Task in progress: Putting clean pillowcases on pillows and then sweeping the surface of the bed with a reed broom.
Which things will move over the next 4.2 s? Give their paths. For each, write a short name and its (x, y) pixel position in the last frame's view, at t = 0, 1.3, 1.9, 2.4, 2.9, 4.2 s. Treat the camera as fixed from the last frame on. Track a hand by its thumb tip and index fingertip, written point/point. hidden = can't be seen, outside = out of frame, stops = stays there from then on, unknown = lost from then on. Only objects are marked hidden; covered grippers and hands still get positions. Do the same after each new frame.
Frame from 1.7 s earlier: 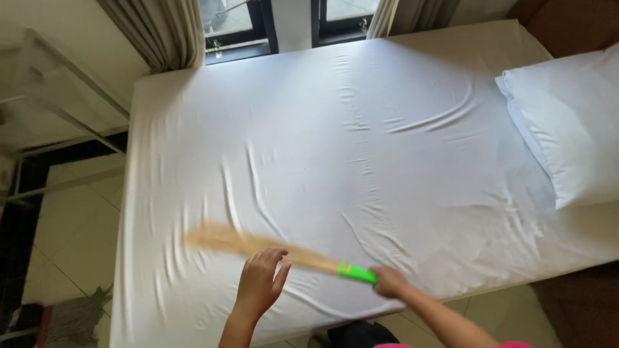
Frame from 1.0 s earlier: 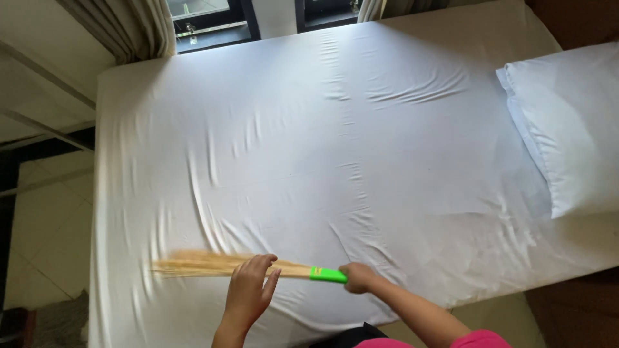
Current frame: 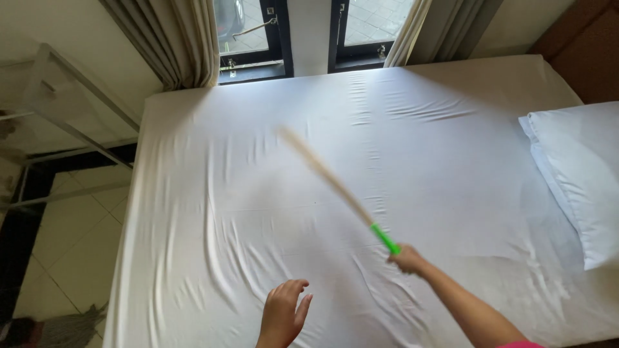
reed broom with green handle: (340, 190) (381, 249) (372, 285) outside (408, 280) (171, 328)
left hand: (310, 295)/(306, 285) outside outside outside outside (122, 325)/(125, 311)
right hand: (388, 260)/(391, 256) (365, 311)/(368, 312) outside outside (354, 314)/(359, 317) (267, 347)/(263, 338)

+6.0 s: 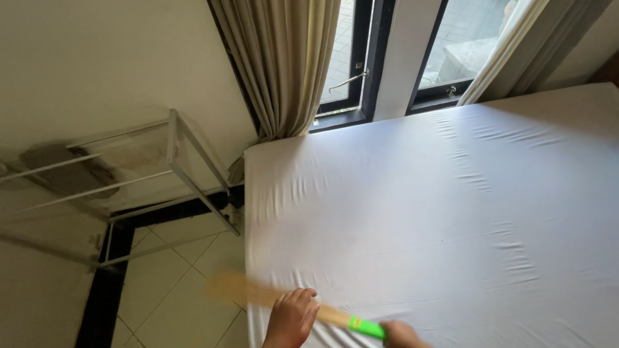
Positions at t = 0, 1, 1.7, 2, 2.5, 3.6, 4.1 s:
reed broom with green handle: (305, 307) (356, 197) (325, 315) (462, 246) outside outside outside
left hand: (316, 308)/(312, 297) (303, 299)/(299, 290) (318, 337)/(313, 326) outside outside outside outside
right hand: (395, 323)/(390, 316) (367, 246)/(372, 243) (417, 337)/(407, 322) (438, 301)/(440, 304) outside outside outside

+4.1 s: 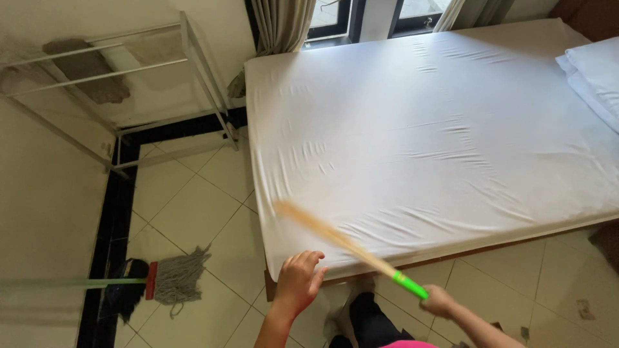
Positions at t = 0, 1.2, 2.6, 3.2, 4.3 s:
reed broom with green handle: (352, 249) (473, 203) (331, 181) (315, 196) (306, 115)
left hand: (324, 269)/(321, 259) (328, 269)/(323, 260) (338, 185)/(333, 179) (312, 166)/(309, 161) (288, 142)/(286, 138)
right hand: (421, 303)/(420, 297) (420, 232)/(424, 236) (397, 206)/(393, 202) (368, 226)/(366, 226) (351, 151)/(352, 149)

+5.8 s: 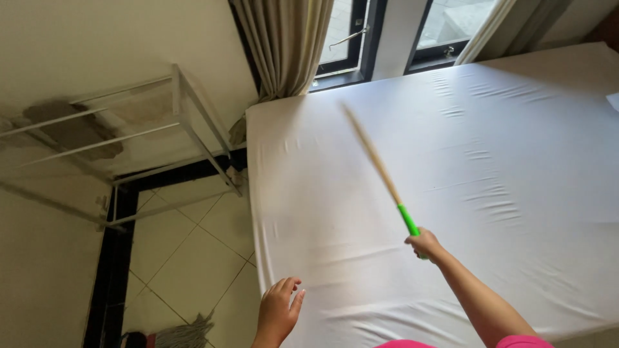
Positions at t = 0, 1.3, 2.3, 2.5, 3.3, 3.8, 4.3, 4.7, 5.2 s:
reed broom with green handle: (386, 180) outside (605, 321) (414, 264) (464, 232) outside (458, 241) outside (415, 209)
left hand: (304, 291)/(299, 283) outside (496, 331)/(495, 322) (513, 318)/(513, 308) (554, 281)/(554, 272) (560, 265)/(559, 259) (571, 243)/(571, 235) (524, 229)/(521, 222) (509, 213)/(506, 206)
right hand: (405, 243)/(408, 237) outside outside (463, 341)/(472, 339) (491, 307)/(498, 310) outside (532, 294)/(542, 290) outside/(618, 312) (480, 235)/(488, 229)

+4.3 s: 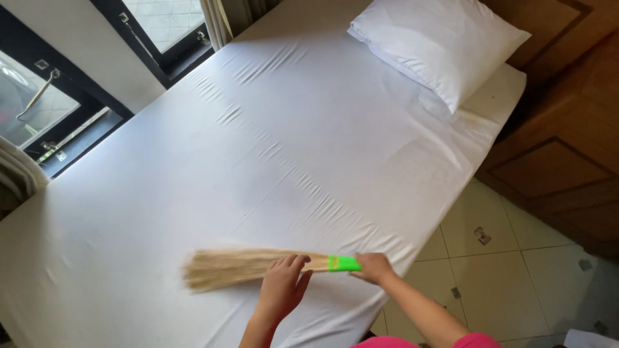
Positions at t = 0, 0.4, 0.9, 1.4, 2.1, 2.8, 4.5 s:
reed broom with green handle: (279, 265) (476, 202) (224, 262) (315, 108) (192, 151) (231, 293) outside
left hand: (310, 272)/(307, 262) (270, 282)/(266, 274) (252, 271)/(248, 262) (243, 279)/(238, 272) (241, 270)/(236, 265) (225, 275)/(219, 268) outside
right hand: (353, 273)/(362, 258) (434, 212)/(425, 223) (293, 246)/(299, 231) (298, 144)/(303, 148) (253, 163)/(254, 160) (316, 252)/(311, 250) outside

